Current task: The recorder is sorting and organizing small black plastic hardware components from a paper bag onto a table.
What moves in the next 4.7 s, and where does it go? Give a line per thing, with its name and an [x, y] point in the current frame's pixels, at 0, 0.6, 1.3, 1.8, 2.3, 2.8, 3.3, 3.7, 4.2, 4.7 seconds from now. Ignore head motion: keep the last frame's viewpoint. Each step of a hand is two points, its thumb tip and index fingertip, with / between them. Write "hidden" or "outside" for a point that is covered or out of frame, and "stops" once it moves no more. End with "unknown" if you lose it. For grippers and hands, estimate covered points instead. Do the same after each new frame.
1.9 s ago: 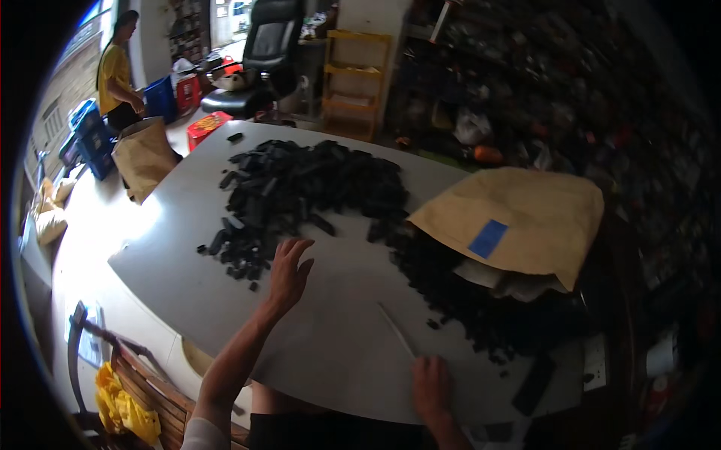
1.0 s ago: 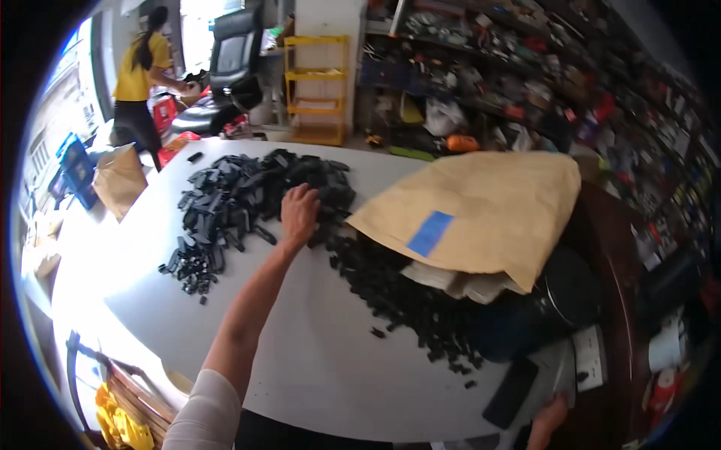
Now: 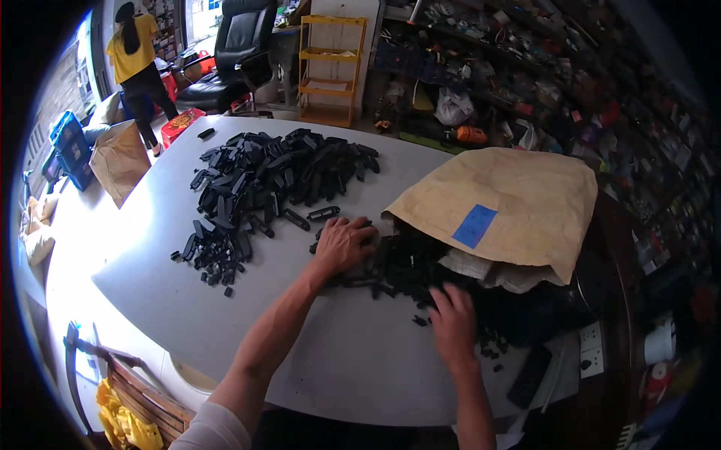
bunch of long black plastic housings: [344, 256] [336, 313] [328, 312] stops
long black plastic housing: hidden [357, 355] [360, 375] [342, 356] [354, 380] [345, 377] [334, 382] [332, 383] [333, 384] [342, 385]
left hand: [373, 249]/[374, 232] [368, 319]/[372, 299] [350, 376]/[355, 369] [338, 365]/[341, 352] [348, 380]/[354, 376] [338, 388]/[338, 375] [331, 387]/[328, 375] [333, 388]/[331, 379] [334, 391]/[334, 379] [329, 391]/[326, 380]
right hand: [434, 312]/[439, 290] [406, 321]/[406, 299] [390, 364]/[387, 351] [461, 349]/[462, 342] [465, 344]/[467, 341] [418, 370]/[415, 363] [342, 381]/[343, 379] [340, 379]/[345, 378] [344, 382]/[350, 376] [395, 362]/[393, 353]

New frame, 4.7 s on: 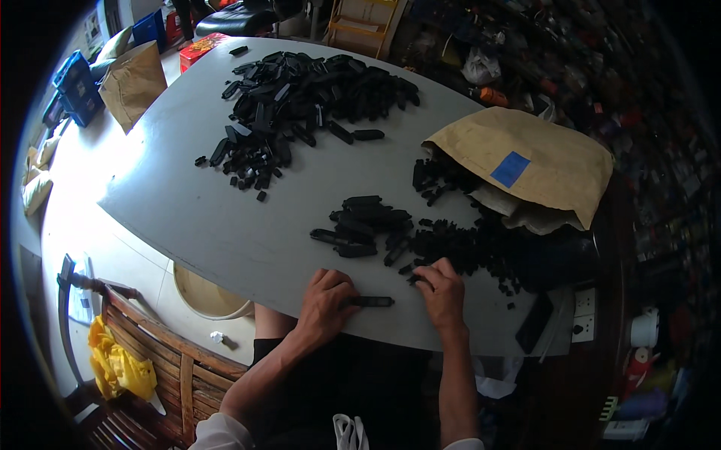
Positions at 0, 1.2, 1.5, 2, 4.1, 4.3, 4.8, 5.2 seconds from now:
left hand: [354, 309]/[354, 295] [357, 313]/[358, 299] [354, 314]/[357, 300] [358, 265]/[373, 250] [357, 279]/[360, 269] [355, 280]/[359, 269] [350, 283]/[354, 273] [345, 281]/[351, 268]
right hand: [420, 282]/[420, 272] [385, 308]/[391, 308] [380, 306]/[380, 308] [406, 273]/[411, 271] [383, 275]/[388, 272] [382, 273]/[385, 269] [375, 280]/[371, 280] [465, 281]/[466, 280]

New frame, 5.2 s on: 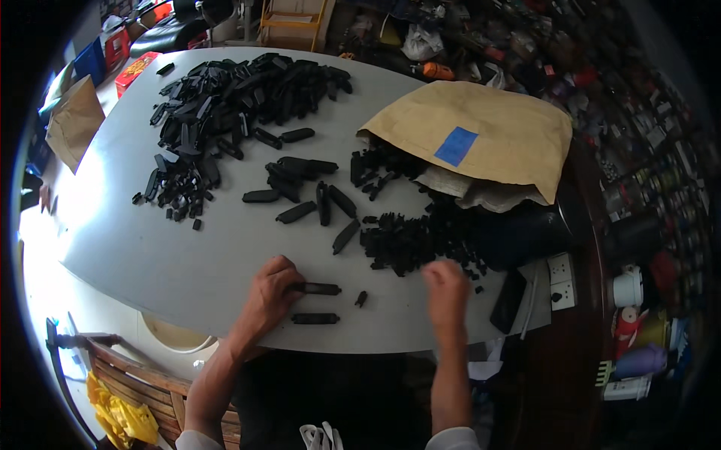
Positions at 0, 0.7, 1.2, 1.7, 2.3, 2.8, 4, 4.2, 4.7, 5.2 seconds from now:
long black plastic housing: [317, 289] [319, 289] [318, 289] [310, 287] [310, 288] [304, 295] [299, 304] stops
long black plastic housing: [346, 236] [346, 236] [346, 236] [346, 236] [346, 236] [346, 236] [320, 257] [307, 259] [304, 259] [295, 272]
small black plastic insert: [362, 298] [362, 298] [362, 298] [362, 298] [362, 298] [362, 298] [356, 280] [352, 279] [337, 275] [312, 265]
left hand: [298, 296]/[301, 282] [304, 297]/[306, 282] [305, 296]/[305, 281] [310, 296]/[308, 281] [311, 294]/[307, 284] [290, 300]/[292, 288] [317, 267]/[322, 243] [307, 271]/[310, 250] [301, 269]/[292, 257] [300, 283]/[294, 259]
right hand: [426, 273]/[427, 273] [467, 267]/[473, 264] [448, 264]/[448, 266] [321, 280]/[320, 279] [323, 281]/[334, 278] [368, 280]/[374, 280] [356, 286]/[355, 275] [353, 286]/[352, 275] [341, 282]/[340, 270] [321, 270]/[316, 258]

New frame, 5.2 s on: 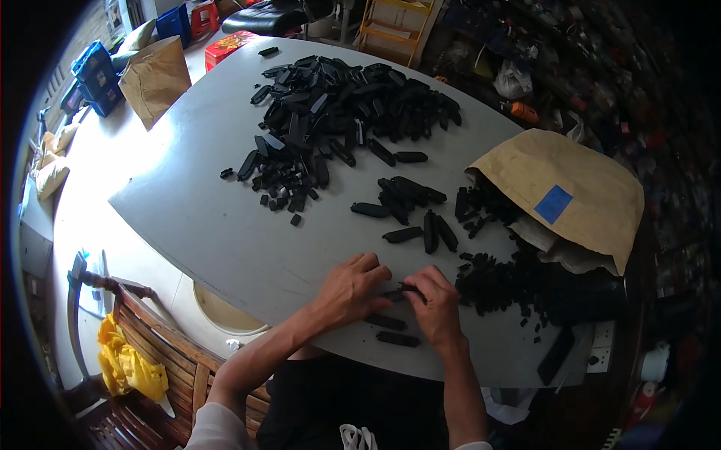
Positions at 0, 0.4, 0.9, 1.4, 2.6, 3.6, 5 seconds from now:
long black plastic housing: [390, 291] [392, 290] [391, 291] [393, 295] [401, 299] [390, 296] [386, 308]
long black plastic housing: [402, 234] [402, 234] [402, 234] [402, 234] [402, 234] [402, 234] [408, 259]
left hand: [385, 300]/[387, 277] [384, 298]/[388, 283] [383, 298]/[384, 287] [382, 301]/[385, 291] [381, 303]/[386, 286] [387, 304]/[386, 293] [390, 269]/[394, 254]
right hand: [409, 293]/[409, 281] [411, 295]/[411, 285] [410, 299]/[409, 291] [410, 299]/[412, 300] [519, 324]/[519, 322] [398, 296]/[411, 292] [437, 294]/[434, 282]

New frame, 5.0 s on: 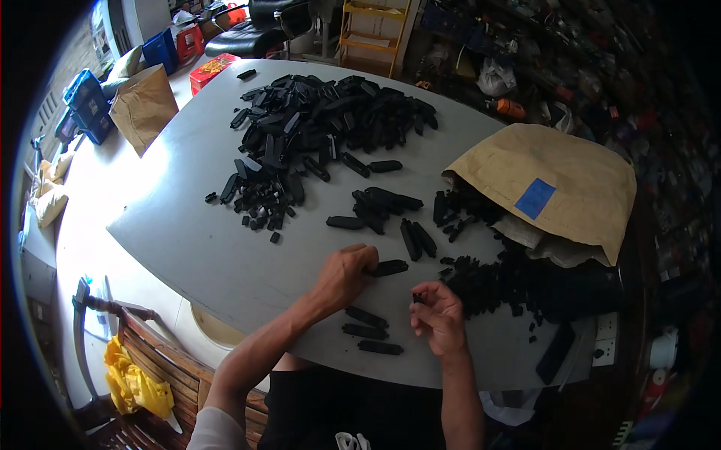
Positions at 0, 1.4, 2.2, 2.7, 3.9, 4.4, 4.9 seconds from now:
long black plastic housing: [385, 268] [383, 277] [372, 281] [374, 293] [379, 293] [384, 290] [376, 287]
small black plastic insert: [418, 298] [408, 285] [396, 287] hidden hidden hidden hidden
left hand: [370, 279]/[372, 264] [375, 281]/[382, 269] [365, 289]/[365, 275] [367, 299]/[369, 287] [362, 301]/[370, 285] [372, 299]/[375, 285] [373, 296]/[376, 282]
right hand: [418, 301]/[414, 289] [399, 290]/[400, 277] [388, 288]/[389, 281] [390, 293]/[394, 292] [514, 309]/[518, 308] [407, 291]/[409, 287] [386, 285]/[387, 283]

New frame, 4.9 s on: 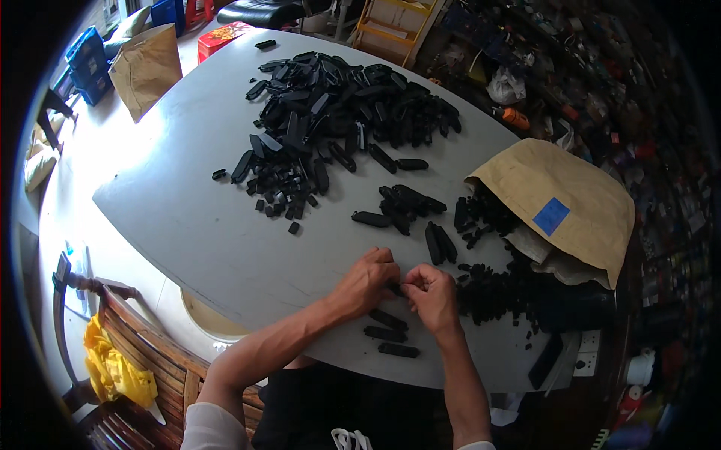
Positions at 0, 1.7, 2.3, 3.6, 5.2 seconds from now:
long black plastic housing: [397, 288] [400, 304] stops
long black plastic housing: hidden hidden hidden [402, 256] [404, 282]
left hand: [389, 296]/[394, 282] [370, 287]/[387, 277] [419, 251]/[424, 238] [403, 271]/[412, 242] [392, 284]/[395, 274]
right hand: [402, 285]/[405, 284] [476, 305]/[483, 302] [489, 302]/[492, 300] [447, 287]/[449, 279] [416, 281]/[422, 277]

